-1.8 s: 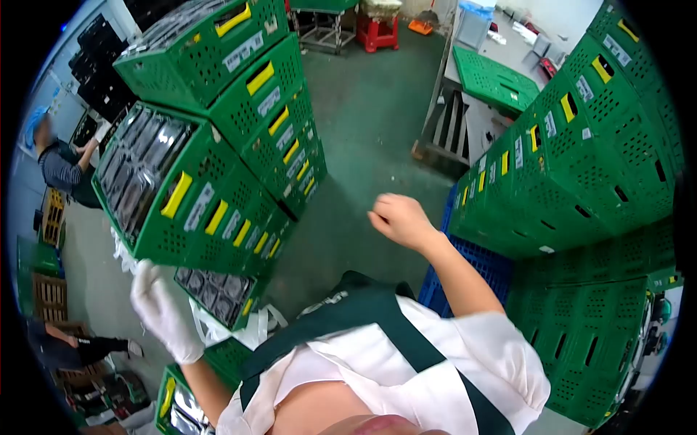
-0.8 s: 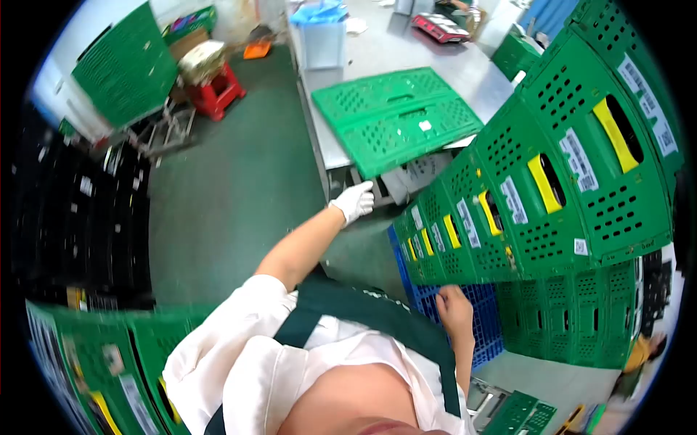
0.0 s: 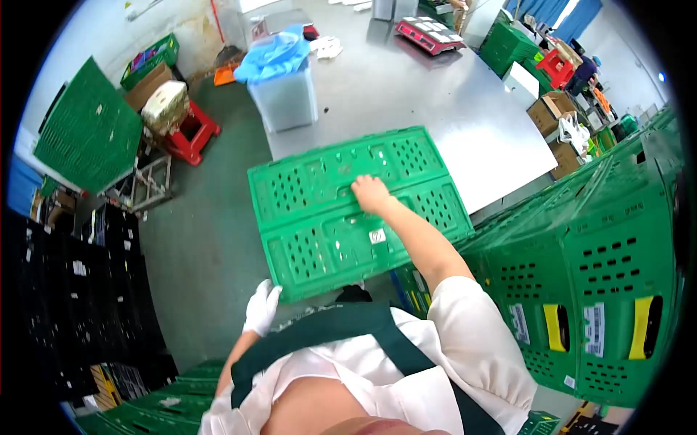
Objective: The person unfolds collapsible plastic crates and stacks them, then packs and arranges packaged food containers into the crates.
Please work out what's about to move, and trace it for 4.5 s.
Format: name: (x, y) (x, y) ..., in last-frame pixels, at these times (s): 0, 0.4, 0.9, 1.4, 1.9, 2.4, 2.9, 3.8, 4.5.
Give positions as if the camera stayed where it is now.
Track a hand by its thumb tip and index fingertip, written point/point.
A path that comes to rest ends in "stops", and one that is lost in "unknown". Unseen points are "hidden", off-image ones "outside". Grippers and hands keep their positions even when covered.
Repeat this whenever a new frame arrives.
green collapsible crate: (357, 210) (342, 193) (357, 206) (356, 214) (365, 207) (373, 176) stops
left hand: (276, 290)/(272, 284) (352, 223)/(347, 196) (370, 258)/(377, 252) (355, 244)/(340, 241) (262, 241)/(261, 204) (86, 322)/(75, 307) unknown
right hand: (361, 199)/(356, 188) (341, 119)/(340, 112) (369, 165)/(362, 157) (401, 232)/(404, 222) (446, 157)/(443, 146) (76, 269)/(56, 237) unknown

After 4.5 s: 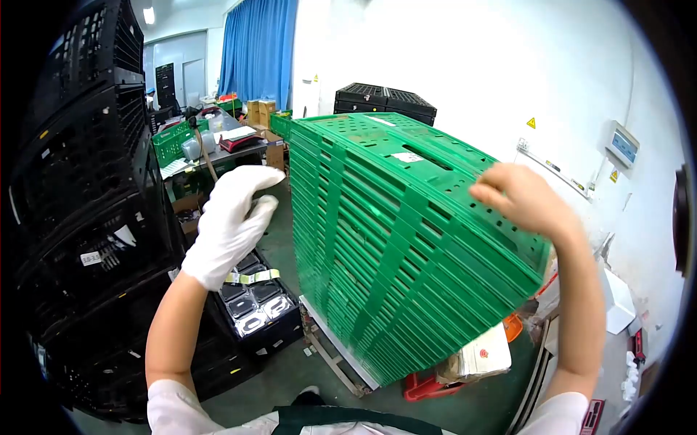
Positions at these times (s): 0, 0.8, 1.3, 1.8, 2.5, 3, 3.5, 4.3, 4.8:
green collapsible crate: (419, 158) (413, 129) hidden hidden hidden hidden hidden hidden hidden
left hand: (265, 198)/(280, 177) (324, 135)/(319, 100) unknown
right hand: (476, 195)/(491, 199) (485, 86)/(476, 65) unknown

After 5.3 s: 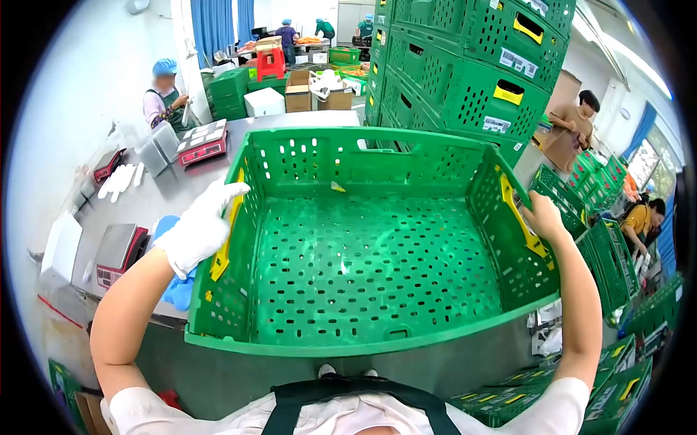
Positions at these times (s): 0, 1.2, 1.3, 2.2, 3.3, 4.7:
green collapsible crate: (365, 250) (433, 235) (431, 233) (425, 243) (416, 240) (438, 218)
left hand: (219, 222)/(244, 192) (445, 134)/(434, 134) (444, 134)/(433, 134) (462, 201)/(471, 184) (251, 152)/(253, 139) (443, 125)/(431, 109)
right hand: (522, 210)/(529, 201) (507, 192)/(504, 199) (509, 193)/(506, 204) (499, 181)/(501, 153) (514, 192)/(512, 179) (536, 210)/(536, 187)

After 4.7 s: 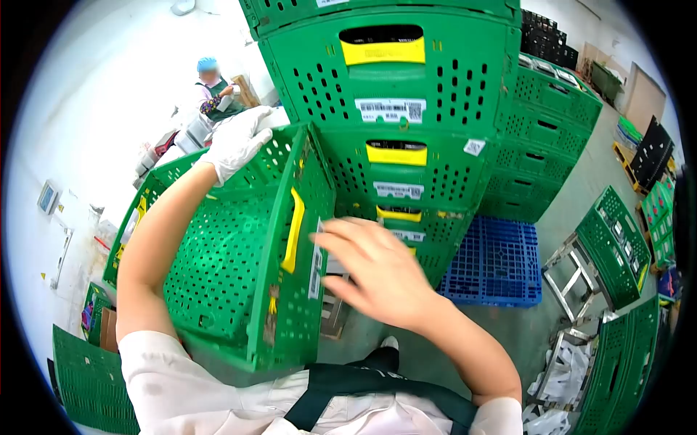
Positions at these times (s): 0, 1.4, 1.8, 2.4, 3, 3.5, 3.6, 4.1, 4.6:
green collapsible crate: (223, 245) (226, 247) (238, 237) (253, 230) (252, 227) (263, 221) (267, 215) hidden hidden
left hand: (268, 134)/(268, 115) (273, 135)/(260, 143) (259, 179)/(258, 174) (287, 190)/(293, 177) (267, 159)/(268, 139) (313, 189)/(321, 189) (301, 172)/(305, 174) (612, 234)/(602, 221) unknown
right hand: (331, 286)/(327, 244) (247, 217)/(289, 206) (263, 133)/(275, 144) (270, 164)/(292, 169) (279, 150)/(298, 146) (362, 130)/(366, 132) (399, 148)/(403, 148) (592, 283)/(596, 275) unknown

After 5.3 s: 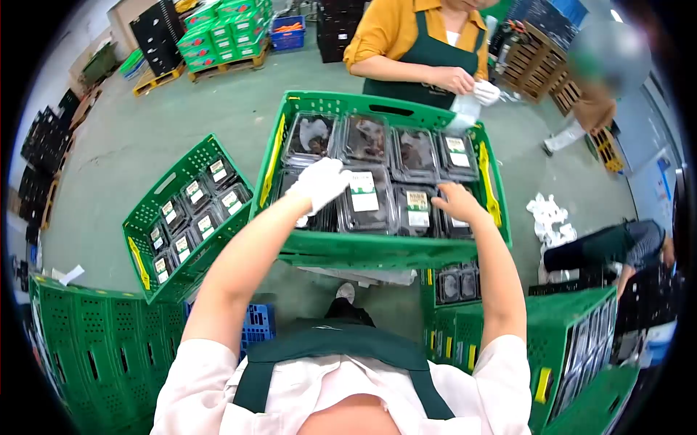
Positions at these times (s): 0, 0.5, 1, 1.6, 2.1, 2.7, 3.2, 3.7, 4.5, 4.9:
pair of clear food containers: (338, 199) (343, 201) (351, 209) (116, 177) (172, 258) stops
pair of clear food containers: (430, 212) (433, 221) (437, 213) (200, 149) (221, 219) (218, 208) stops
clear food container: hidden hidden hidden (360, 202) (360, 202) (360, 202) (349, 200) (135, 213) (147, 229) (153, 236)
left hand: (349, 178)/(340, 173) (351, 182)/(336, 183) (366, 184)/(348, 182) (111, 169)/(105, 183) (166, 242)/(164, 240) (178, 187)/(177, 172) (336, 193)/(330, 204) (129, 220)/(131, 218) (256, 104)/(263, 95) (358, 120)/(345, 117)
right hand: (433, 203)/(439, 188) (419, 204)/(423, 187) (439, 198)/(445, 185) (192, 145)/(201, 119) (204, 213)/(203, 204) (383, 174)/(389, 178) (370, 194)/(377, 211) (274, 149)/(282, 149) (515, 171)/(518, 170) (419, 136)/(425, 121)

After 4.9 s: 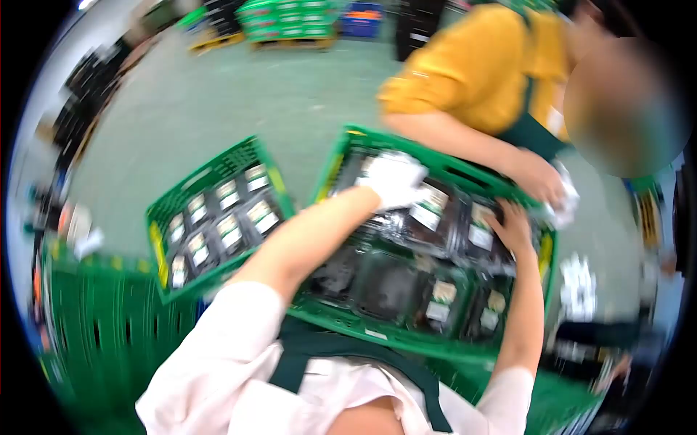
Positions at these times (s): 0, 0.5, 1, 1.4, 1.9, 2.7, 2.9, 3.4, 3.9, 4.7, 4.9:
pair of clear food containers: (405, 201) (400, 221) (255, 214) (107, 212) (180, 214) (178, 220) stops
pair of clear food containers: (495, 234) (494, 255) (490, 270) (201, 176) (225, 186) stops
pair of clear food containers: hidden hidden hidden hidden hidden (482, 238) (482, 238) (482, 238) (475, 238) (478, 256) (495, 260)
left hand: (429, 191)/(414, 176) (436, 209)/(421, 183) (189, 222)/(155, 197) (95, 204)/(85, 213) (178, 203)/(172, 194) (177, 209)/(172, 196) (246, 199)/(252, 179) (357, 275)/(367, 262) (318, 291)/(330, 285) (347, 292)/(353, 285) (402, 253)/(425, 233)
right hand: (489, 218)/(500, 198) (493, 229)/(505, 211) (492, 279)/(516, 271) (183, 209)/(186, 171) (216, 183)/(214, 170) (405, 375)/(419, 351) (436, 408)/(448, 386) (503, 337)/(514, 323) (472, 215)/(483, 203) (481, 240)/(499, 236) (495, 277)/(515, 274)

